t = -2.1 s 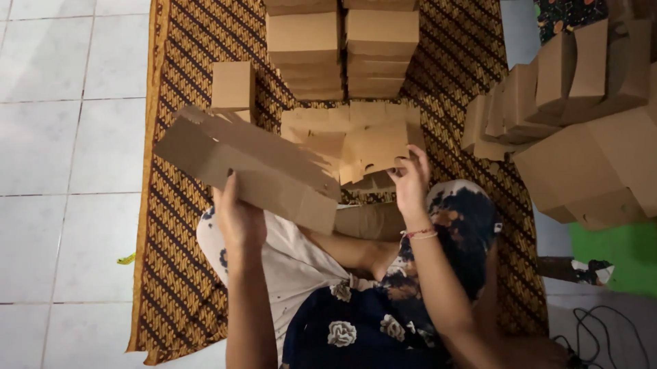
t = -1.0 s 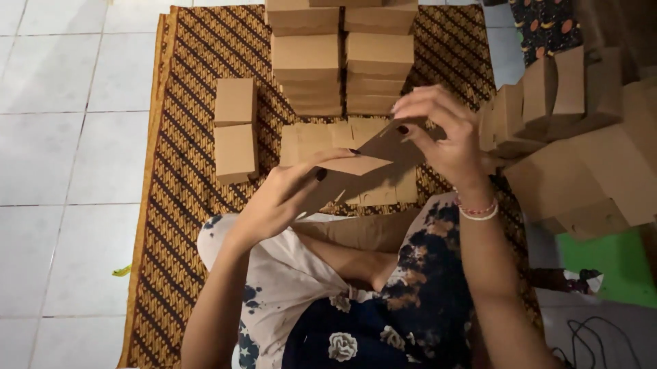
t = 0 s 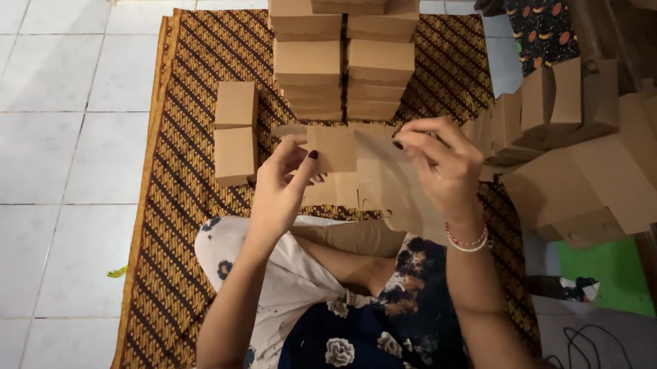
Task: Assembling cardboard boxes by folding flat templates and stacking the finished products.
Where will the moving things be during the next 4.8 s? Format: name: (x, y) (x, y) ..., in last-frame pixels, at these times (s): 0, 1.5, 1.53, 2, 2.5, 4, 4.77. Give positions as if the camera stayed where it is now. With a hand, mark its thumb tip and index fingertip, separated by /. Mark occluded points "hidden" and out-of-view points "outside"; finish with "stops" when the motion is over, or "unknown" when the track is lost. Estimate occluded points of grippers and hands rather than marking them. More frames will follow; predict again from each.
brown cardboard box template: (375, 166) (338, 135) (339, 135) (335, 135) (333, 133) (321, 131) (345, 152)
left hand: (313, 156)/(318, 145) (364, 143)/(360, 121) (362, 143)/(359, 121) (358, 142)/(356, 121) (357, 141)/(352, 121) (359, 139)/(353, 112) unknown
right hand: (403, 134)/(396, 137) (383, 118)/(389, 119) (383, 118)/(389, 119) (382, 121)/(388, 122) (376, 124)/(380, 121) (371, 126)/(371, 121) (418, 112)/(419, 113)

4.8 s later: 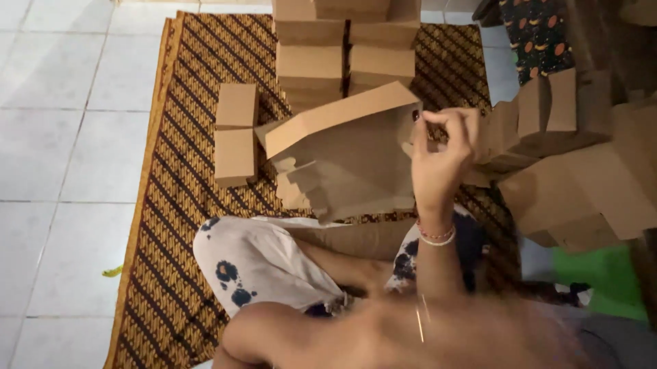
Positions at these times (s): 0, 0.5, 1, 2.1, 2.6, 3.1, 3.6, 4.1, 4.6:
brown cardboard box template: (347, 154) (346, 151) (348, 154) (363, 153) (321, 137) (327, 159) (341, 155) (321, 166) (313, 166)
right hand: (419, 117)/(420, 118) (420, 116)/(419, 121) (426, 121)/(423, 126) (458, 141)/(462, 96) (368, 163)/(361, 159) (386, 138)/(369, 140) (412, 119)/(397, 119) (398, 123)/(398, 122) (399, 134)/(399, 131)

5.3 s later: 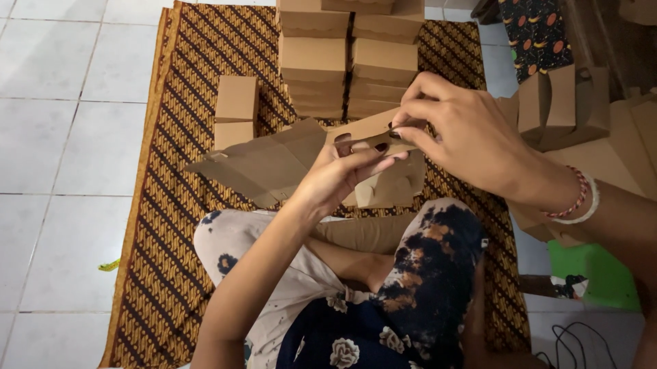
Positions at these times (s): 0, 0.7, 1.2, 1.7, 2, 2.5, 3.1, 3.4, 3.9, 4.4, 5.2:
brown cardboard box template: (320, 156) (324, 151) (325, 153) (324, 153) (325, 151) (328, 154) (334, 169) (370, 187) (375, 172) (377, 163) (352, 134)
left hand: (373, 152)/(386, 147) (374, 152)/(385, 136) (368, 156)/(375, 141) (367, 153)/(386, 146) (358, 145)/(371, 138) (373, 150)/(386, 139) (381, 151)/(399, 145) (362, 146)/(392, 151) (323, 130)/(373, 148) (333, 145)/(343, 143) (359, 138)/(361, 126)
right hand: (405, 129)/(405, 124) (403, 135)/(399, 130) (405, 130)/(396, 123) (402, 128)/(395, 124) (407, 131)/(395, 126) (392, 143)/(396, 120) (381, 153)/(384, 147) (398, 138)/(396, 136) (409, 134)/(406, 132) (416, 126)/(413, 122) (394, 111)/(398, 107)

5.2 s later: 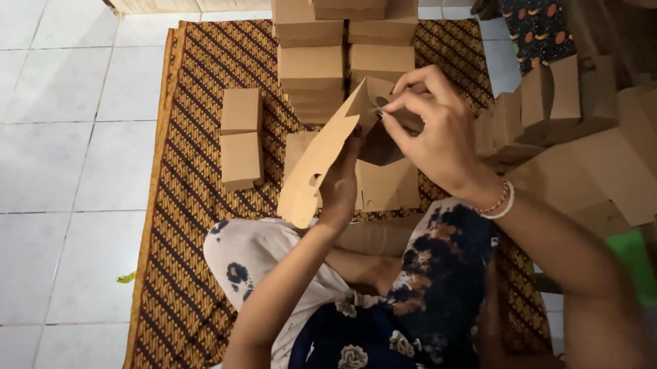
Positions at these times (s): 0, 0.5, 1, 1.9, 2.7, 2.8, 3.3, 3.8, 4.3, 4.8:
brown cardboard box template: (347, 138) (348, 141) (347, 144) (345, 146) (344, 144) (347, 143) (343, 145) (339, 126) (329, 119) (324, 115)
left hand: (355, 142)/(357, 130) (361, 144)/(366, 132) (359, 145)/(370, 136) (361, 145)/(368, 132) (359, 146)/(360, 133) (362, 146)/(361, 133) (369, 140)/(366, 131) (345, 133)/(351, 126) (299, 120)/(301, 113) (255, 124)/(268, 119)
right hand: (387, 114)/(390, 110) (380, 119)/(383, 114) (381, 118)/(384, 113) (379, 119)/(382, 113) (378, 121)/(382, 119) (377, 121)/(382, 118) (370, 119)/(376, 118) (362, 133)/(363, 130) (403, 116)/(379, 97) (416, 120)/(432, 60)

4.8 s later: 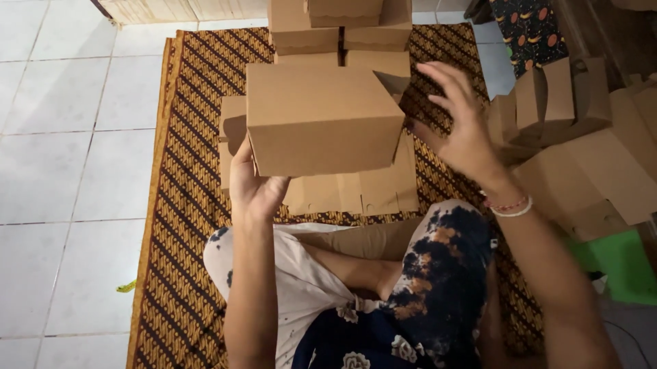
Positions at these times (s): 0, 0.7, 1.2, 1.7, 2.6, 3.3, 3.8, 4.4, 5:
brown cardboard box template: (320, 121) (308, 131) (331, 128) (342, 130) (344, 134) (347, 132) (342, 131) (335, 132) (348, 141)
left hand: (252, 131)/(265, 126) (255, 150)/(269, 140) (329, 159)/(328, 142) (313, 146)/(322, 138) (301, 138)/(318, 140) (314, 135)/(330, 137) (311, 134)/(324, 145) (350, 142)/(337, 136) (375, 164)/(350, 135)
right hand: (411, 123)/(425, 64) (398, 101)/(393, 87) (398, 101)/(395, 84) (399, 105)/(398, 88) (393, 125)/(377, 121) (370, 151)/(375, 143) (384, 134)/(386, 120) (372, 127)/(379, 132) (372, 125)/(375, 130)

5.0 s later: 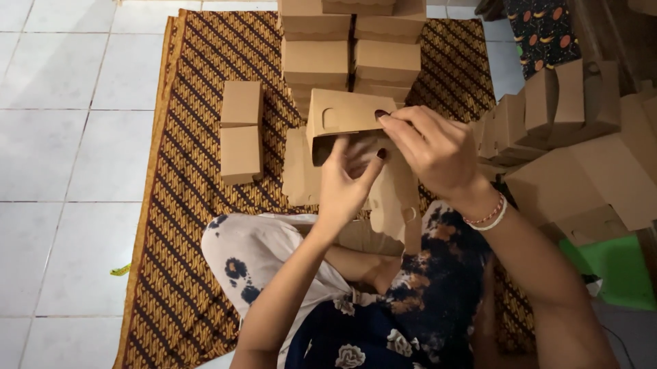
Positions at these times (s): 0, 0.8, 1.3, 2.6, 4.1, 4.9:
left hand: (383, 157)/(358, 126) (369, 147)/(367, 131) (367, 150)/(368, 131) (363, 152)/(365, 130) (358, 136)/(366, 141) (361, 136)/(369, 136)
right hand: (384, 116)/(386, 121) (392, 120)/(390, 123) (388, 121)/(388, 125) (383, 127)/(383, 128) (382, 131)/(383, 134) (378, 135)/(384, 76)

